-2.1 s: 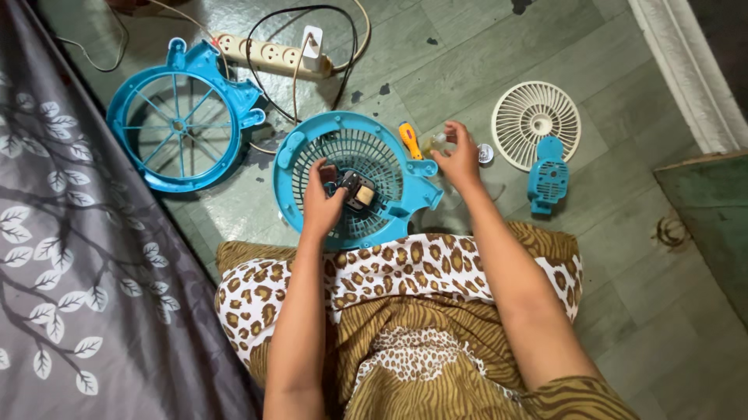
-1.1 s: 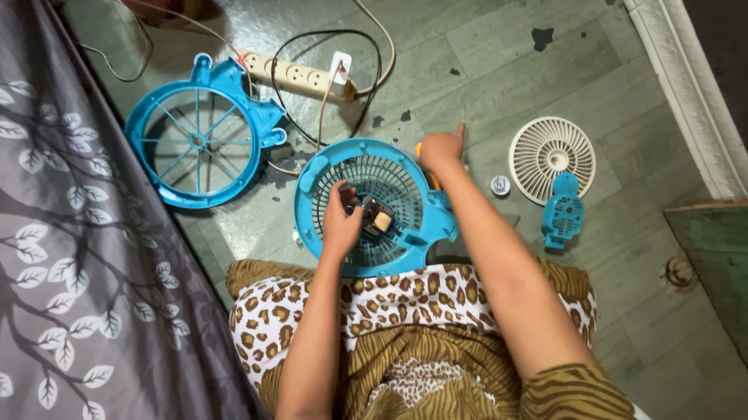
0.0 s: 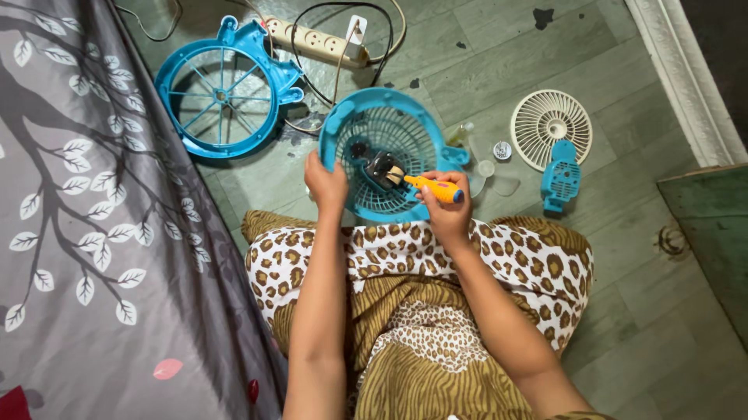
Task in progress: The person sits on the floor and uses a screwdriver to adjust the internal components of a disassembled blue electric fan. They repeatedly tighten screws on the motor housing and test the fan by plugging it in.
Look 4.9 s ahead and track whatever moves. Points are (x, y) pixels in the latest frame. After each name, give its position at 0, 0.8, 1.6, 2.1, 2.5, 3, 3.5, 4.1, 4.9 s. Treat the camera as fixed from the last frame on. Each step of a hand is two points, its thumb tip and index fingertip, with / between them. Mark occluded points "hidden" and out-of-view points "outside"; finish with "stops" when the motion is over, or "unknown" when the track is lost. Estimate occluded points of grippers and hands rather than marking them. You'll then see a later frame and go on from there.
blue fan housing with motor: (383, 156) (415, 172) stops
left hand: (336, 162)/(323, 150) (372, 185)/(369, 168) stops
right hand: (424, 188)/(439, 178) (431, 198)/(442, 189) (430, 194)/(441, 188) (430, 196)/(444, 188) (436, 193)/(451, 187) (436, 193)/(451, 188) (432, 196)/(447, 189) (432, 198)/(445, 190) (425, 200)/(439, 192)

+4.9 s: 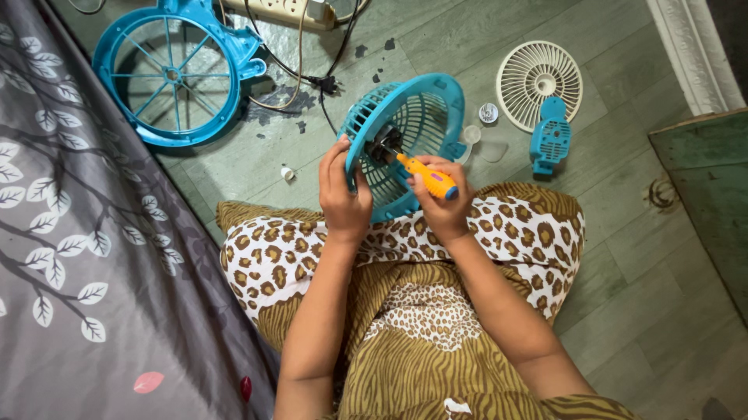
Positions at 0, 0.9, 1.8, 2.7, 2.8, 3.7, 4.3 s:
orange screwdriver: (424, 174) (426, 174) (434, 167) (425, 175) (426, 174) (428, 158) (419, 157)
right hand: (416, 178)/(431, 168) (417, 177)/(431, 168) (424, 170)/(437, 162) (414, 178)/(430, 169) (416, 177)/(432, 169) (403, 160)/(414, 146) (403, 157)/(409, 149)

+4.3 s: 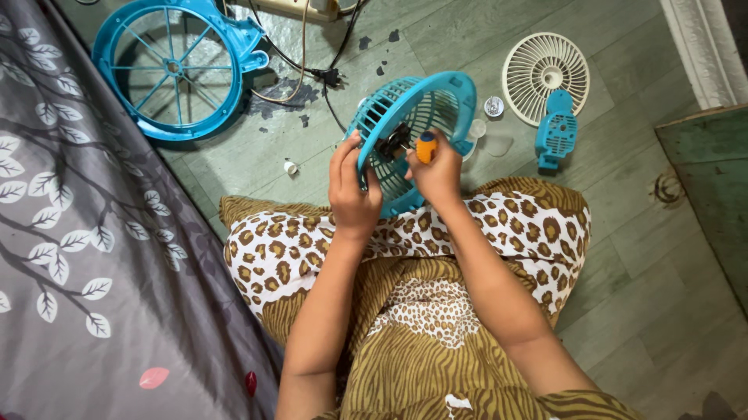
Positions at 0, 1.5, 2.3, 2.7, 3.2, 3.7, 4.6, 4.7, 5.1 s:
blue fan housing with motor: (413, 140) (411, 136) (356, 118) (364, 126) (373, 128) (374, 129) (372, 120) stops
orange screwdriver: (425, 149) (425, 154) (489, 176) (487, 173) stops
small clear oil bottle: hidden hidden (453, 90) (453, 90) (453, 90) (484, 70) (407, 119) (407, 118) (405, 125)
left hand: (365, 166)/(361, 146) (361, 160)/(356, 141) (300, 133)/(277, 123) (309, 138)/(291, 130) (317, 137)/(302, 132) (321, 138)/(299, 132) (325, 127)/(308, 125) stops
right hand: (408, 149)/(415, 141) (403, 142)/(408, 146) (477, 177)/(470, 169) (466, 170)/(472, 146) (463, 104)/(479, 71) (474, 79)/(489, 53) (405, 130)/(393, 108) (406, 128)/(394, 107) (405, 134)/(396, 114)

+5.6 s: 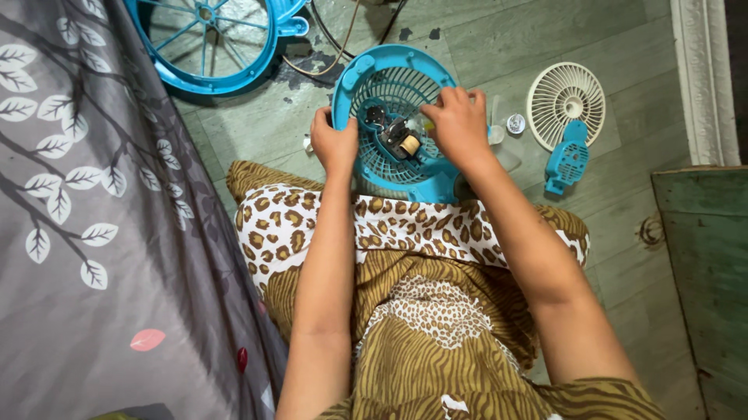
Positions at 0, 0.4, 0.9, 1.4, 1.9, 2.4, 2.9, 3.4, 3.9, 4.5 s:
blue fan housing with motor: (399, 121) (400, 122) (402, 121) (401, 121) (400, 122) (400, 121) (402, 122) (400, 128) (406, 122) (419, 125)
small clear oil bottle: (425, 125) (426, 125) (429, 126) (429, 125) (427, 128) (428, 127) (491, 93) (491, 89) stops
left hand: (351, 119)/(333, 112) (351, 120)/(337, 112) (352, 120)/(337, 111) (351, 121)/(336, 111) (349, 121)/(335, 112) (350, 122)/(335, 112) (350, 120)/(331, 111) (348, 121)/(340, 120) (353, 116)/(347, 111) (365, 125)/(355, 114)
right hand: (431, 132)/(423, 112) (432, 130)/(423, 110) (434, 132)/(425, 111) (434, 134)/(426, 112) (433, 135)/(425, 114) (429, 137)/(425, 113) (482, 105)/(501, 80) (479, 96)/(496, 80) (488, 118)/(531, 88) (498, 186)/(505, 170)

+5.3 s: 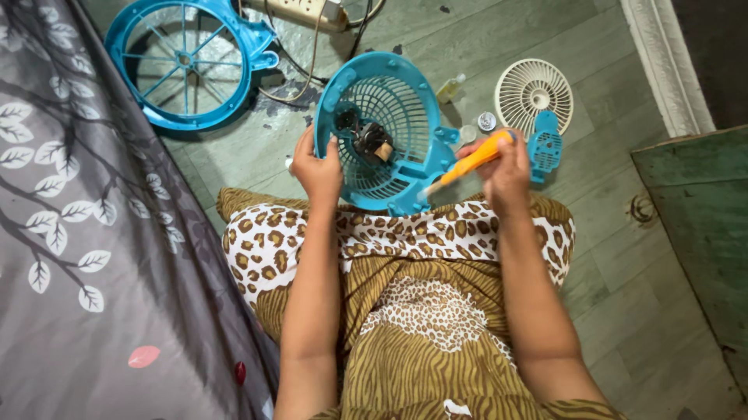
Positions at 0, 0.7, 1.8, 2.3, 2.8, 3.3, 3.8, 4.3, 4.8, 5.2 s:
orange screwdriver: (470, 162) (409, 162) (435, 153) (437, 155) (439, 157) (443, 138) (405, 149) (444, 160) (446, 163) (447, 165)
left hand: (331, 139)/(319, 125) (333, 138)/(322, 123) (335, 139)/(326, 122) (335, 139)/(327, 122) (336, 140)/(326, 123) (339, 140)/(332, 123) (346, 145)/(343, 128) stops
right hand: (499, 143)/(494, 138) (397, 161)/(401, 142) (384, 145)/(392, 143) (385, 143)/(393, 143) (385, 142)/(392, 140) (394, 152)/(394, 149) stops

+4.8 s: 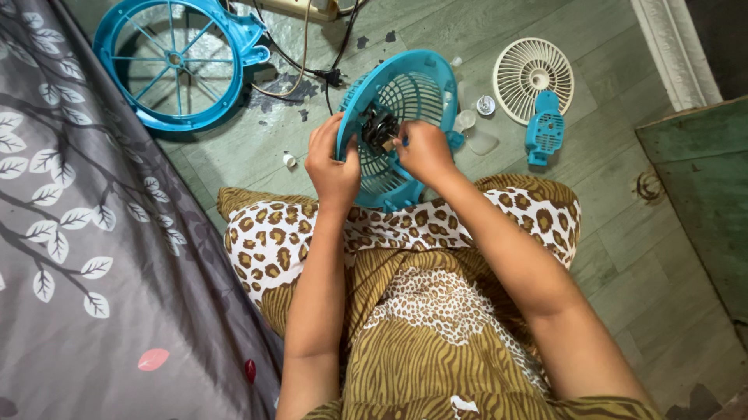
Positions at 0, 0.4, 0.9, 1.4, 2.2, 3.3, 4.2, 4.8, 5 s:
orange screwdriver: (453, 151) (454, 154) (458, 151) hidden hidden (456, 159) (454, 147) (410, 178) (415, 175)

